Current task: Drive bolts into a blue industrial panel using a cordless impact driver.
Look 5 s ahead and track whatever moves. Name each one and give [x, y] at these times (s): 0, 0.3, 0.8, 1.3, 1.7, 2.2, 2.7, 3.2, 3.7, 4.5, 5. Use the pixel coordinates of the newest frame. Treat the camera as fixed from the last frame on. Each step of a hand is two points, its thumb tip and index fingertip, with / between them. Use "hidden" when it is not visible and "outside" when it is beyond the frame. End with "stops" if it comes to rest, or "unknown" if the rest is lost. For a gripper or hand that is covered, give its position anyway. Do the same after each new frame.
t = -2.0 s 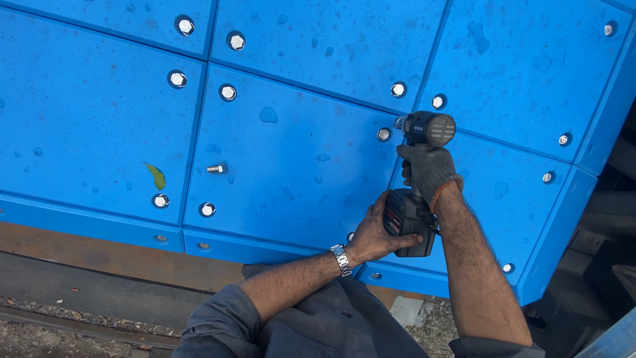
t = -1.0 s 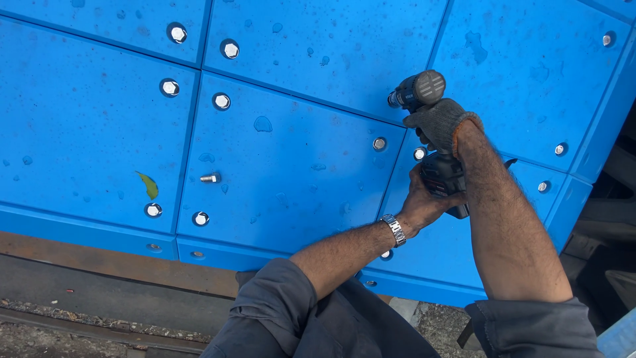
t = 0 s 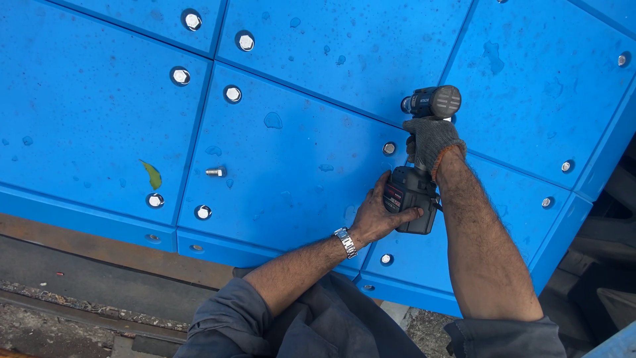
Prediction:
cordless impact driver: [421, 157] [422, 156] [421, 157] [422, 156] [421, 151] [380, 152] [372, 148] [373, 149] [373, 145] stops
left hand: [419, 216]/[387, 173] [421, 216]/[389, 172] [422, 217]/[388, 174] [425, 216]/[390, 173] [425, 211]/[389, 168] [389, 214]/[353, 170] [375, 208]/[344, 165] [375, 207]/[347, 166] [378, 206]/[350, 165] [384, 205]/[356, 162] [386, 205]/[359, 161]
right hand: [407, 125]/[408, 136] [407, 127]/[407, 136] [405, 129]/[402, 134] [404, 128]/[407, 140] [403, 124]/[406, 137] [358, 127]/[364, 133] [352, 121]/[356, 127] [354, 118]/[358, 130] [350, 113]/[356, 124] [358, 114]/[363, 124] [355, 117]/[363, 126]

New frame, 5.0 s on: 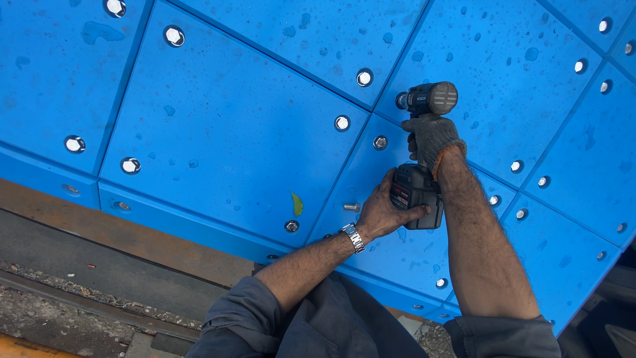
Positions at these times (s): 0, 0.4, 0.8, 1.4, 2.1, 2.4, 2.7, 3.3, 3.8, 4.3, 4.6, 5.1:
cordless impact driver: [422, 154] [416, 186] [408, 189] [401, 189] [398, 181] [397, 181] [395, 180] [394, 179] [409, 193] [391, 231] [370, 223] [374, 226]
silver hex bolt: [351, 207] [351, 207] [351, 207] [351, 207] [351, 207] [351, 207] [351, 207] [351, 207] [351, 207] [358, 144] [302, 179] [307, 241]
left hand: [428, 215]/[395, 169] [419, 252]/[388, 199] [411, 249]/[383, 199] [395, 246]/[366, 197] [394, 236]/[364, 192] [395, 236]/[363, 191] [394, 237]/[365, 193] [392, 236]/[363, 192] [375, 235]/[370, 202] [364, 149]/[364, 139] [298, 164]/[302, 157] [304, 220]/[303, 218]
right hand: [405, 126]/[411, 136] [399, 156]/[403, 166] [389, 160]/[393, 168] [387, 157]/[389, 167] [384, 146]/[386, 154] [383, 146]/[385, 152] [381, 147]/[384, 154] [381, 148]/[383, 158] [397, 164]/[400, 172] [370, 214]/[377, 208] [346, 211]/[354, 215] [348, 207]/[356, 213]

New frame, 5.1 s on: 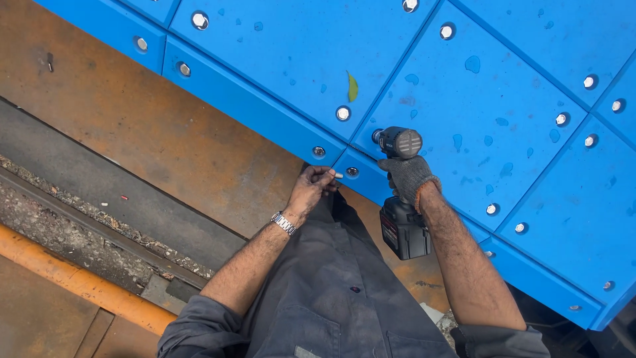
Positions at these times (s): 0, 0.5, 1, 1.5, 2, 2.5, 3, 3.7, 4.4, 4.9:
cordless impact driver: [402, 191] [395, 190] [387, 186] [387, 187] [387, 189] [388, 191] [393, 187] [392, 185] [397, 191] [367, 173]
silver hex bolt: [336, 175] [341, 180] [329, 149] [329, 127] [332, 126] [330, 125] [326, 125] [324, 128] [315, 127] [306, 142]
left hand: [332, 171]/[331, 172] [340, 189]/[336, 174] [326, 159]/[328, 145] [319, 131]/[329, 125] [320, 128]/[332, 125] [321, 126]/[330, 125] [321, 127]/[327, 125] [319, 132]/[323, 128] [311, 132]/[315, 127] [305, 148]/[309, 137]
right hand: [379, 167]/[386, 175] [375, 162]/[380, 171] [370, 161]/[376, 169] [370, 162]/[377, 172] [371, 164]/[377, 173] [372, 163]/[379, 171] [377, 163]/[383, 172] [377, 162]/[382, 171] [380, 163]/[384, 171] [348, 150]/[353, 156]

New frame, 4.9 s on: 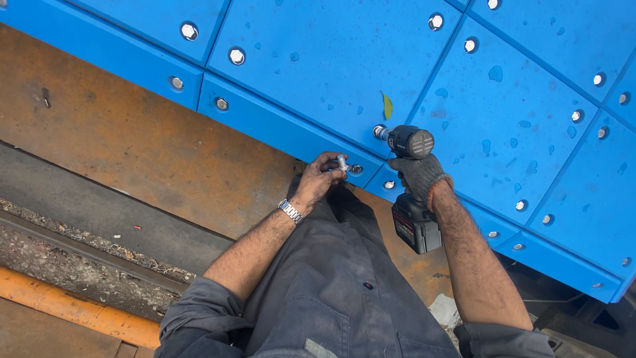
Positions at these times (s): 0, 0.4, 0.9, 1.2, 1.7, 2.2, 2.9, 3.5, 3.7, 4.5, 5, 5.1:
cordless impact driver: [413, 187] [426, 179] [434, 172] [423, 187] [425, 187] [428, 183] [410, 189] [445, 140] [448, 135] [447, 138] [456, 148] [456, 148]
silver hex bolt: [342, 163] [333, 174] [336, 169] [341, 170] [339, 170] [333, 173] [336, 169] [331, 132] [339, 121] [364, 94] [390, 82] [396, 79]
left hand: [344, 171]/[345, 158] [332, 167]/[336, 166] [338, 169]/[340, 168] [341, 167]/[342, 167] [343, 170]/[345, 162] [341, 170]/[343, 163] [340, 166]/[339, 158] [330, 153]/[334, 147] [339, 146]/[341, 144] [356, 136]/[357, 136] [375, 141]/[374, 132] [377, 136]/[376, 126]
right hand: [390, 166]/[394, 171] [398, 161]/[408, 171] [412, 175]/[418, 158] [399, 178]/[411, 174] [400, 178]/[412, 174] [404, 175]/[416, 172] [384, 181]/[398, 180] [433, 110]/[436, 122] [437, 102]/[439, 114] [437, 107]/[438, 120] [443, 120]/[446, 128] [442, 121]/[445, 128]

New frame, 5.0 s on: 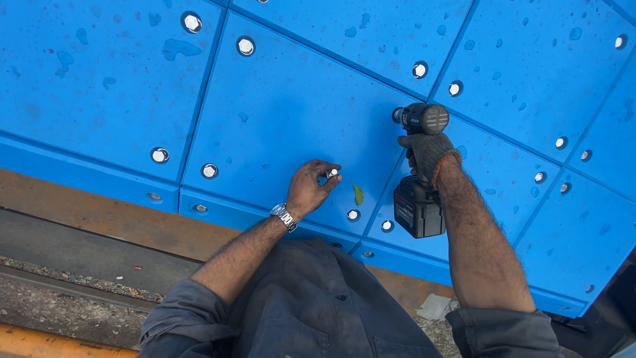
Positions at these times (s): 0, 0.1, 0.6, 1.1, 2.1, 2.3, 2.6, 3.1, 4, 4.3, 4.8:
cordless impact driver: [420, 169] [421, 169] [421, 169] [417, 167] [426, 135] [424, 133] [426, 139] [428, 130] [433, 129] stops
silver hex bolt: [332, 173] [337, 169] [345, 169] stops
left hand: [341, 179]/[339, 169] [342, 173]/[339, 162] [403, 222]/[385, 184] [432, 217]/[399, 183] [440, 191]/[403, 156] [439, 189]/[404, 154] [425, 186]/[388, 153] [416, 168]/[375, 138] [440, 178]/[396, 150] stops
right hand: [401, 144]/[406, 150] [401, 145]/[406, 150] [398, 144]/[402, 151] [393, 144]/[399, 150] [412, 112]/[416, 114] [408, 110]/[414, 112] [417, 107]/[417, 116] [437, 89]/[426, 105] [418, 100]/[419, 108] stops

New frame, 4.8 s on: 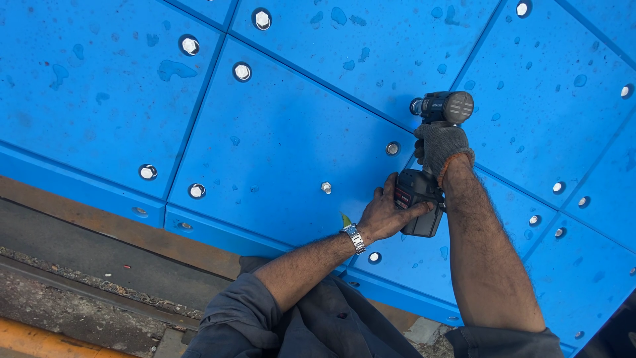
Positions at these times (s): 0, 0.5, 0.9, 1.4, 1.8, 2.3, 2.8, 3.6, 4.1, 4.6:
cordless impact driver: [430, 162] [431, 153] [422, 149] [369, 140] [359, 134] [358, 132] [358, 133] [359, 133] [359, 134] [348, 143]
left hand: [428, 210]/[393, 175] [431, 205]/[397, 172] [414, 215]/[383, 164] [363, 200]/[334, 153] [355, 188]/[331, 150] [350, 186]/[330, 152] [354, 189]/[333, 152] [355, 190]/[333, 152] [356, 190]/[333, 153] [348, 204]/[333, 160]
right hand: [417, 132]/[418, 140] [417, 127]/[422, 131] [410, 115]/[414, 119] [350, 104]/[355, 111] [344, 99]/[349, 111] [345, 97]/[349, 110] [344, 99]/[349, 109] [343, 100]/[348, 111] [344, 103]/[349, 114] [327, 113]/[334, 119]

